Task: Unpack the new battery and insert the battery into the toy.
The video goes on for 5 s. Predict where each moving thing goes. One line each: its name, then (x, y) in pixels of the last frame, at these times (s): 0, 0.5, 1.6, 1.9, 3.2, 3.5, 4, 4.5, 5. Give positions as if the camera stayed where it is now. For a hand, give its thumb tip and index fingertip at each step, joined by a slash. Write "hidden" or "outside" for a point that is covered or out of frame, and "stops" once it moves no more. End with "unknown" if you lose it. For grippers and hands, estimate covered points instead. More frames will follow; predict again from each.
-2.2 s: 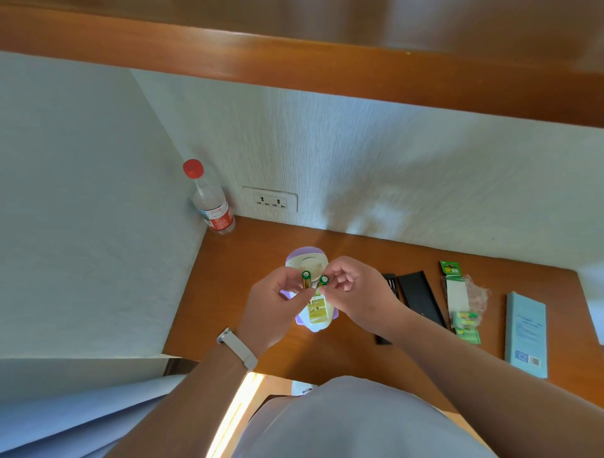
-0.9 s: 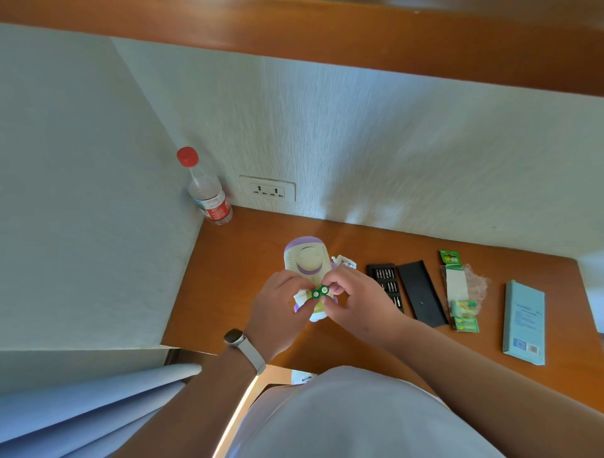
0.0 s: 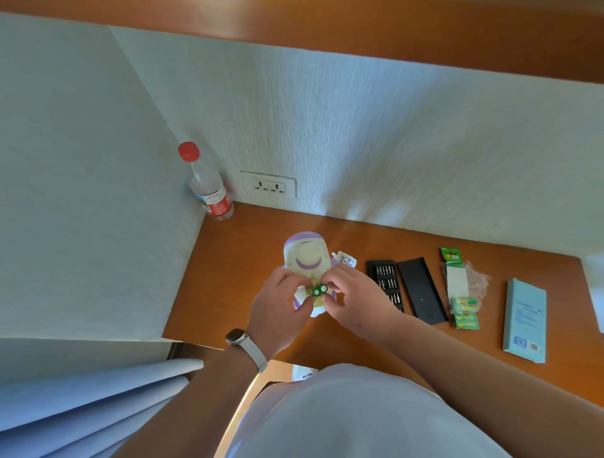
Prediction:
pair of green batteries: (464, 305) (464, 305) (464, 305) (464, 305) (466, 299) (466, 297) (469, 297) (479, 296) (533, 297)
left hand: (311, 297)/(308, 286) (312, 289)/(307, 283) (440, 322)/(438, 299) (460, 335)/(464, 314) (461, 329)/(462, 305) (461, 329)/(463, 306) (459, 334)/(462, 308) (462, 331)/(464, 304) (509, 310)/(493, 283)
right hand: (324, 292)/(322, 285) (321, 294)/(321, 287) (473, 327)/(465, 311) (509, 333)/(499, 319) (473, 300)/(463, 288) (470, 300)/(464, 289) (467, 301)/(467, 292) (480, 296)/(485, 303) (535, 302)/(552, 316)

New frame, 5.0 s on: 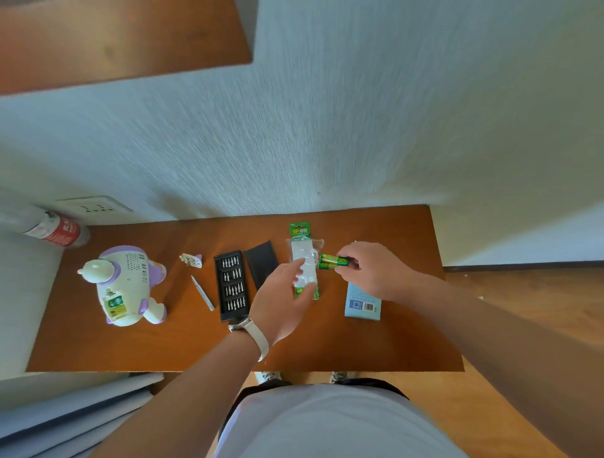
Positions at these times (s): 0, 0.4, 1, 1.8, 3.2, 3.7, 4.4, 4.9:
white and purple toy: (125, 284) (125, 284) (125, 284) (125, 284) (125, 284) (123, 285) (132, 281) (108, 277)
pair of green batteries: (333, 262) (310, 273) (184, 292) (62, 323) (105, 312) (99, 310) stops
left hand: (311, 281)/(303, 256) (308, 276)/(313, 261) (193, 297)/(195, 285) (90, 322)/(74, 314) (124, 315)/(116, 305) (104, 298)/(92, 289) (121, 291)/(108, 278) (102, 287)/(92, 274)
right hand: (337, 266)/(351, 277) (317, 278)/(323, 280) (185, 303)/(185, 296) (85, 327)/(66, 326) (113, 318)/(114, 311) (127, 302)/(134, 288) (127, 297)/(139, 270) (108, 291)/(97, 269)

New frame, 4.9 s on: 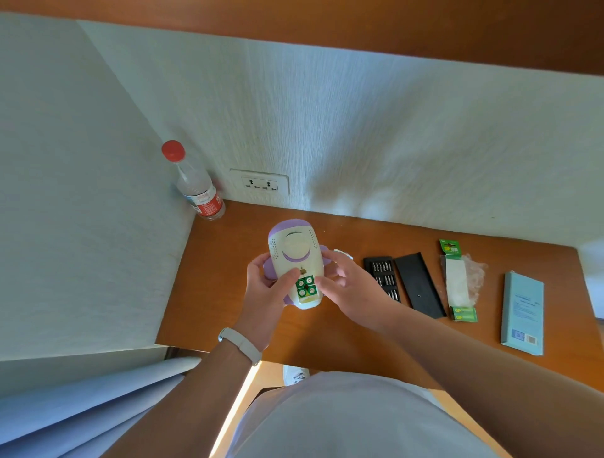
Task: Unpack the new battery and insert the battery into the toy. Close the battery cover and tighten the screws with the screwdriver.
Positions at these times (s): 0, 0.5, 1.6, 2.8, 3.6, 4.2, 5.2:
white and purple toy: (296, 262) (283, 247) (287, 246) (290, 233) (293, 230) (299, 232) (311, 225)
white and purple battery cover: (343, 254) (335, 255) (341, 250) (313, 254) (305, 268) (315, 274) (330, 268)
left hand: (299, 272)/(277, 255) (285, 258)/(263, 242) (291, 257)/(266, 241) (289, 243)/(267, 220) (294, 242)/(269, 215) (300, 257)/(278, 220) (318, 250)/(285, 206)
right hand: (316, 279)/(314, 254) (339, 255)/(336, 247) (347, 250)/(351, 255) (313, 252)/(309, 242) (307, 258)/(305, 249) (313, 269)/(322, 247) (326, 255)/(316, 211)

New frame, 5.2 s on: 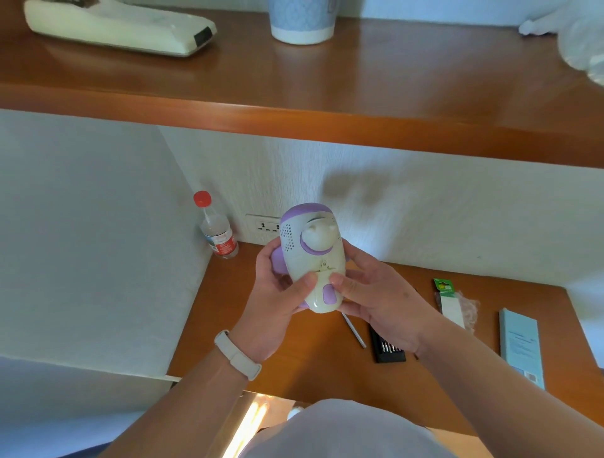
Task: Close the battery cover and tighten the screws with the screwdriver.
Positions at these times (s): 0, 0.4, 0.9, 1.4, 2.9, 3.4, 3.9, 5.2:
white and purple toy: (312, 255) (315, 254) (309, 251) (308, 250) (315, 313) (315, 314) (316, 315) (379, 316)
white and purple battery cover: (327, 289) (324, 290) (322, 287) (322, 288) (327, 338) stops
silver screwdriver: (354, 330) (354, 330) (354, 330) (354, 330) hidden (350, 328) (354, 332) (458, 350)
left hand: (318, 274)/(292, 240) (321, 272)/(296, 239) (317, 272)/(289, 236) (315, 274)/(292, 237) (319, 326)/(306, 300) (314, 325)/(301, 304) (301, 318)/(293, 306) (372, 353)/(351, 323)
right hand: (323, 273)/(316, 242) (327, 274)/(320, 242) (319, 274)/(314, 240) (316, 268)/(322, 235) (338, 315)/(335, 308) (350, 333)/(354, 335) (353, 344)/(359, 347) (467, 366)/(472, 369)

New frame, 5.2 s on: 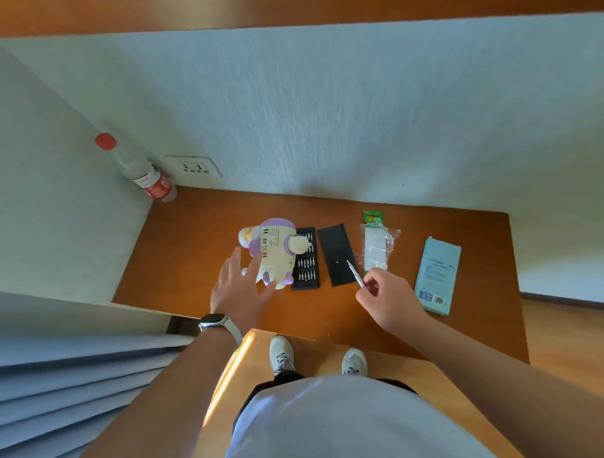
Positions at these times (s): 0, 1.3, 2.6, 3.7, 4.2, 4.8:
silver screwdriver: (357, 275) (404, 280) (414, 307) (318, 242) (291, 241) (285, 244)
left hand: (273, 280)/(257, 254) (342, 261)/(341, 254) (352, 255)/(349, 259) (291, 230)/(294, 231) (258, 228)/(262, 226) (247, 235)/(253, 224)
right hand: (359, 288)/(363, 291) (410, 292)/(412, 294) (418, 320)/(420, 322) (323, 252)/(322, 253) (293, 244)/(292, 246) (284, 247)/(282, 246)

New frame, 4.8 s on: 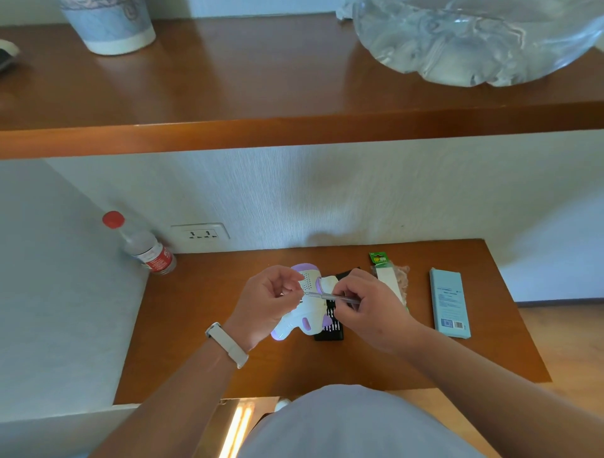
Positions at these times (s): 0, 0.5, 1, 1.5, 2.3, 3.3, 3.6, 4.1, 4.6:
white and purple toy: (306, 304) (306, 304) (306, 304) (305, 295) (307, 292) (286, 268) (271, 264) (273, 273) (282, 278)
silver screwdriver: (332, 297) (334, 304) (339, 297) (349, 293) (365, 283) (355, 277) (347, 275) (341, 287) (346, 294)
left hand: (296, 296)/(302, 284) (311, 298)/(320, 281) (315, 297)/(319, 279) (309, 297)/(293, 288) (323, 287)/(295, 278) (294, 267)/(256, 255) (283, 268)/(242, 255) (287, 280)/(240, 262) (299, 285)/(250, 263)
right hand: (337, 301)/(333, 300) (342, 306)/(339, 311) (348, 301)/(346, 306) (358, 297)/(355, 302) (373, 285)/(372, 290) (353, 283)/(353, 286) (347, 279)/(347, 283) (339, 289)/(337, 292) (341, 297)/(335, 294)

